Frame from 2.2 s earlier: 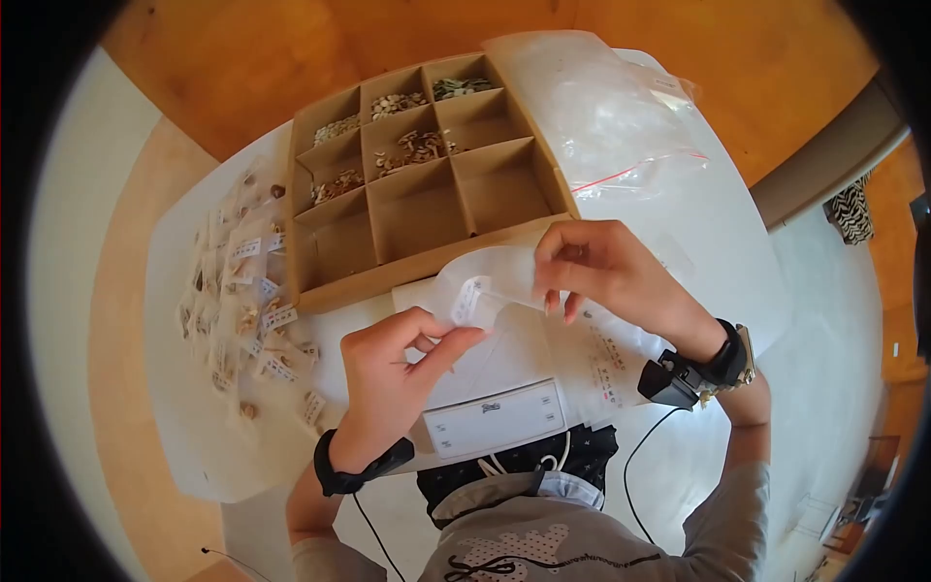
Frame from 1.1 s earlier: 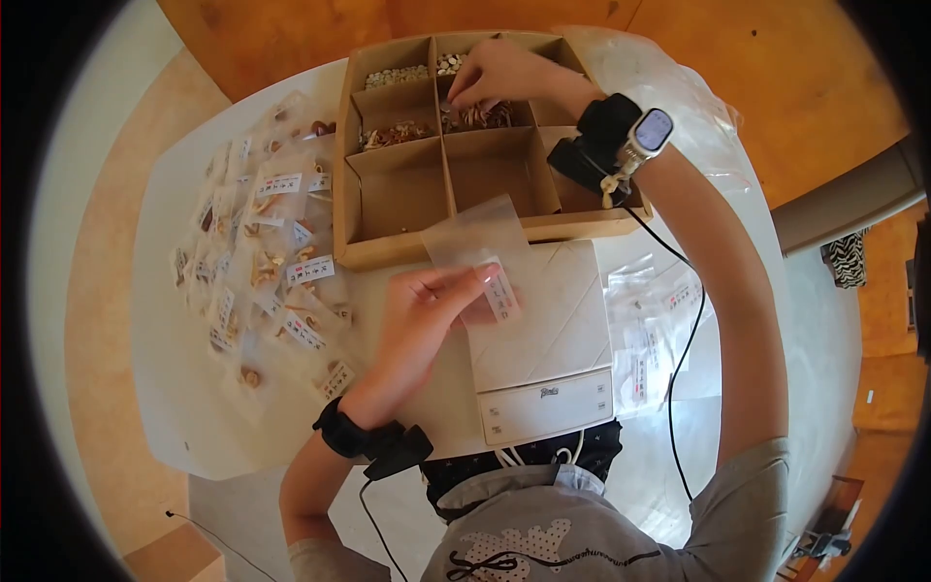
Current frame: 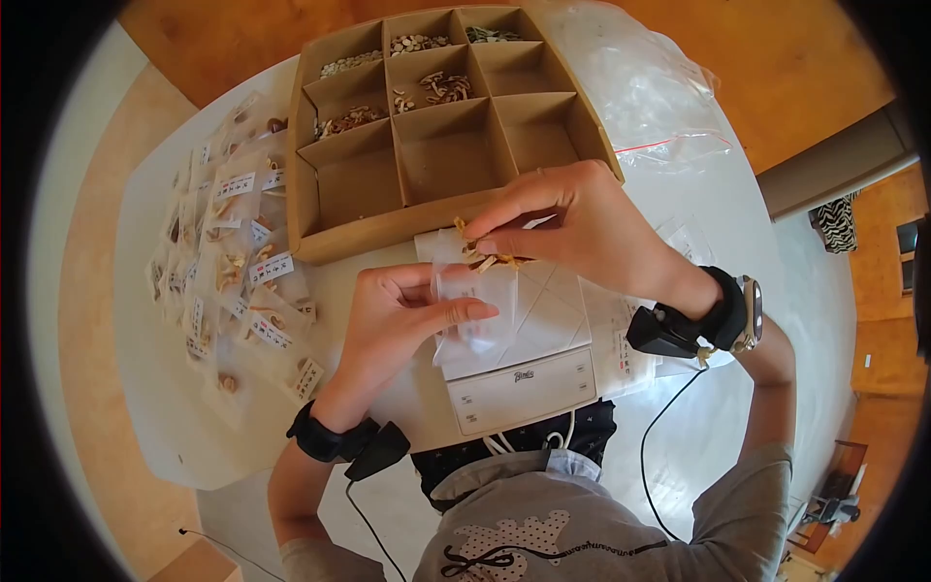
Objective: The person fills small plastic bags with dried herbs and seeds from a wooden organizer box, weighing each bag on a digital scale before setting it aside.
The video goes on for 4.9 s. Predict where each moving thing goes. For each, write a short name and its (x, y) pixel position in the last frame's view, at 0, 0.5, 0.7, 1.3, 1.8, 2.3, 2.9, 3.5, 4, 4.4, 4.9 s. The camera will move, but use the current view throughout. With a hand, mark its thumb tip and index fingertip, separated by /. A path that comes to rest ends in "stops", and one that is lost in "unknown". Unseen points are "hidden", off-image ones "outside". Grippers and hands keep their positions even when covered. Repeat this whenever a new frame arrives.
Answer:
small clear labeled plastic bag: (476, 306) (466, 314) (470, 312) (464, 310) (457, 312) (462, 308) (441, 277) (379, 226) (415, 244) (450, 256) (376, 232)
pinch of dried orange peel strips: (483, 250) (477, 271) (484, 265) (479, 281) (471, 283) (469, 283) (451, 304) (393, 260) (430, 284) (457, 308) (397, 270)
left hand: (479, 307)/(473, 276) (478, 293)/(478, 268) (454, 263)/(466, 257) (434, 260)/(454, 246) (428, 260)/(454, 246) (428, 258)/(456, 248) (402, 244)/(432, 221) (310, 221)/(341, 183) (365, 240)/(388, 211) (418, 265)/(436, 244) (312, 241)/(337, 208)
right hand: (499, 243)/(479, 226) (494, 268)/(474, 259) (487, 261)/(473, 251) (480, 267)/(473, 257) (476, 267)/(471, 259) (488, 257)/(478, 246) (482, 235)/(472, 217) (507, 247)/(510, 215) (510, 229)/(510, 214) (484, 262)/(476, 239) (498, 234)/(499, 217)

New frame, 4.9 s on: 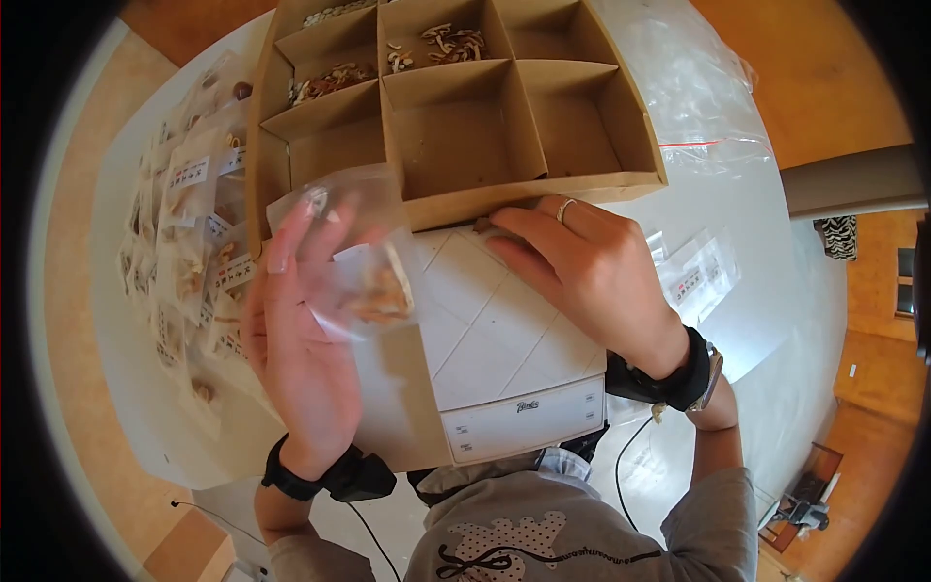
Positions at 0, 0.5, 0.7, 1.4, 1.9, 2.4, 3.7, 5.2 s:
small clear labeled plastic bag: (349, 255) (453, 306) (452, 292) (484, 312) (471, 296) (198, 196) (221, 182) (221, 182)
small clear labeled plastic bag: hidden hidden hidden hidden hidden (756, 331) (728, 324) (450, 268)
pinch of dried orange peel strips: (381, 297) (459, 352) (459, 346) (487, 335) (482, 318) (181, 230) hidden (220, 203)
small brown dried herb piece: (483, 224) (482, 277) hidden hidden hidden hidden hidden hidden
left hand: (266, 265)/(301, 211) (393, 293)/(431, 246) (376, 278)/(420, 233) (415, 309)/(428, 289) (424, 333)/(406, 272) (250, 221)/(230, 155) (699, 371)/(679, 362) (456, 304)/(471, 294)
right hand: (514, 245)/(516, 223) (519, 288)/(519, 255) (519, 309)/(547, 228) (537, 281)/(517, 273) (565, 272)/(563, 225) (785, 310)/(799, 276) (727, 352)/(750, 290) outside

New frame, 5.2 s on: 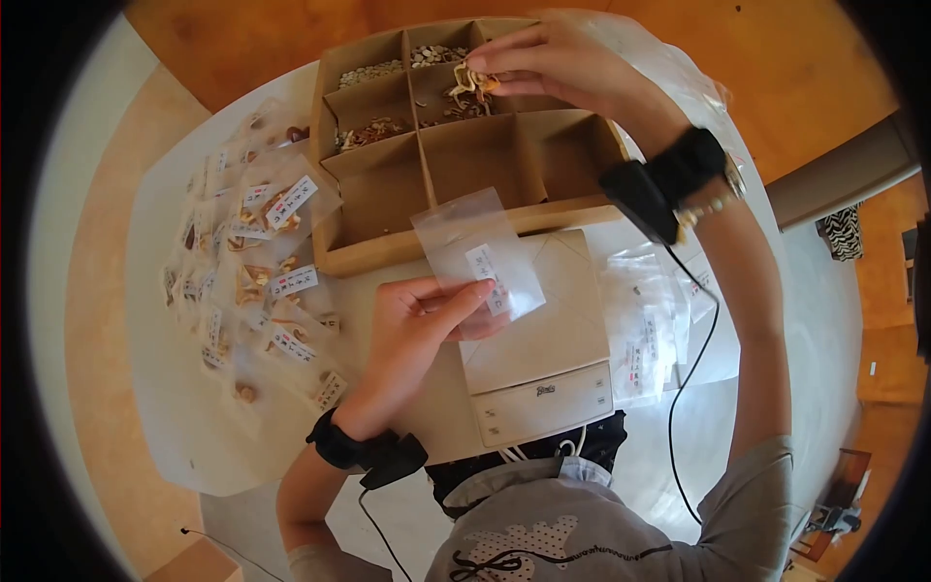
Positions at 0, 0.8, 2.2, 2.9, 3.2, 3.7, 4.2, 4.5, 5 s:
small clear labeled plastic bag: (479, 262) (507, 319) (513, 312) (522, 340) (520, 338) (338, 226) (318, 216) (307, 211) (291, 204)
pinch of dried orange peel strips: (473, 84) (504, 303) (509, 339) (521, 358) (519, 354) (321, 243) hidden hidden hidden
left hand: (483, 288)/(494, 287) (514, 348)/(506, 281) (470, 280)/(493, 284) (470, 314)/(493, 293) (465, 318)/(490, 304) (313, 238)/(271, 202) (455, 254)/(450, 190) (631, 426)/(658, 360) (635, 445)/(655, 362)
right hand: (483, 60)/(469, 60) (532, 299)/(514, 287) (545, 294)/(542, 270) (567, 284)/(549, 282) (561, 295)/(551, 284) (710, 192)/(705, 163) (636, 381)/(661, 308) (658, 347)/(661, 311) (744, 280)/(708, 287)

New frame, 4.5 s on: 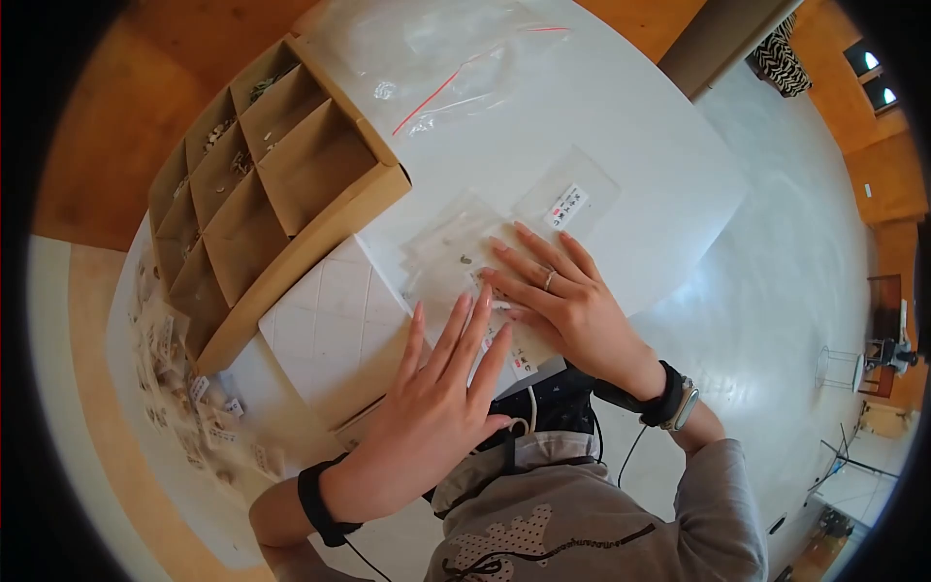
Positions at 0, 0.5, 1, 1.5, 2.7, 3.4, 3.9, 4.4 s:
small clear labeled plastic bag: hidden (560, 207) (525, 253) (593, 133) (260, 339) (253, 335) (266, 344) (280, 356)
pinch of dried orange peel strips: hidden hidden hidden hidden (213, 178) (203, 181) (218, 321) (254, 350)
left hand: (503, 424)/(502, 340) (519, 443)/(507, 340) (509, 397)/(488, 326) (515, 400)/(490, 318) (257, 353)/(276, 373) (257, 344)/(234, 339) (271, 347)/(230, 341) (284, 362)/(245, 331)
right hand: (513, 315)/(497, 273) (588, 184)/(550, 213) (522, 260)/(511, 244) (635, 109)/(580, 117) (217, 178)/(207, 165) (193, 174)/(197, 164) (217, 307)/(211, 297) (266, 336)/(252, 336)

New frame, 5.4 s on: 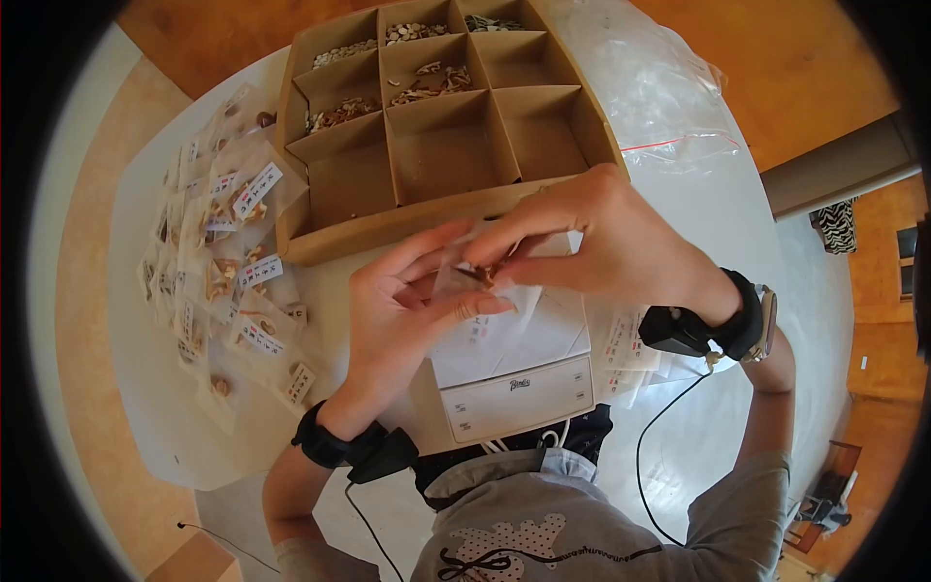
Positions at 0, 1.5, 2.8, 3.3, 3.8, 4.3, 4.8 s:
small clear labeled plastic bag: (480, 303) (468, 287) (443, 261) (457, 279) (464, 271) (480, 280) (482, 313)
pinch of dried orange peel strips: (480, 274) (471, 319) (446, 298) (461, 309) (475, 302) (493, 313) (485, 340)
pinch of dried orange peel strips: hidden hidden (417, 115) (449, 249) (445, 235) (452, 245) (460, 276)
left hand: (492, 301)/(473, 226) (420, 244)/(431, 225) (382, 222)/(405, 209) (401, 229)/(415, 217) (401, 226)/(417, 218) (467, 259)/(435, 192) (488, 294)/(435, 194)
right hand: (513, 275)/(499, 260) (506, 242)/(493, 227) (427, 80)/(411, 79) (477, 239)/(464, 230) (494, 239)/(472, 222) (491, 243)/(481, 229) (503, 267)/(491, 259)

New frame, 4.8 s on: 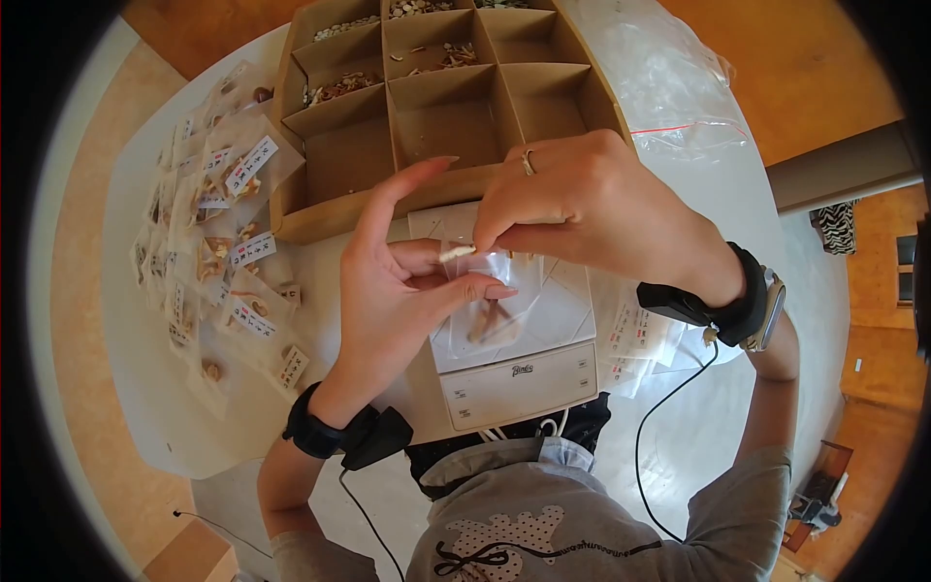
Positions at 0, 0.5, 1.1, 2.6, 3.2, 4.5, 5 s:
small clear labeled plastic bag: (487, 294) (489, 289) (483, 289) (489, 282) (474, 259) (505, 261) (428, 201)
pinch of dried orange peel strips: (490, 323) (486, 317) (490, 314) (478, 317) (471, 303) (507, 280) (422, 232)
pinch of dried orange peel strips: (465, 253) (491, 273) (466, 277) (489, 276) (478, 299) (518, 274) (444, 219)
left hand: (494, 274)/(439, 167) (492, 274)/(445, 167) (480, 266)/(447, 181) (492, 274)/(458, 181) (471, 255)/(454, 179) (453, 249)/(468, 236) (378, 200)/(358, 155)
right hand: (511, 245)/(499, 236) (522, 258)/(514, 248) (489, 286)/(463, 267) (527, 266)/(498, 255) (514, 296)/(508, 257) (555, 235)/(538, 223) (602, 191)/(607, 164)

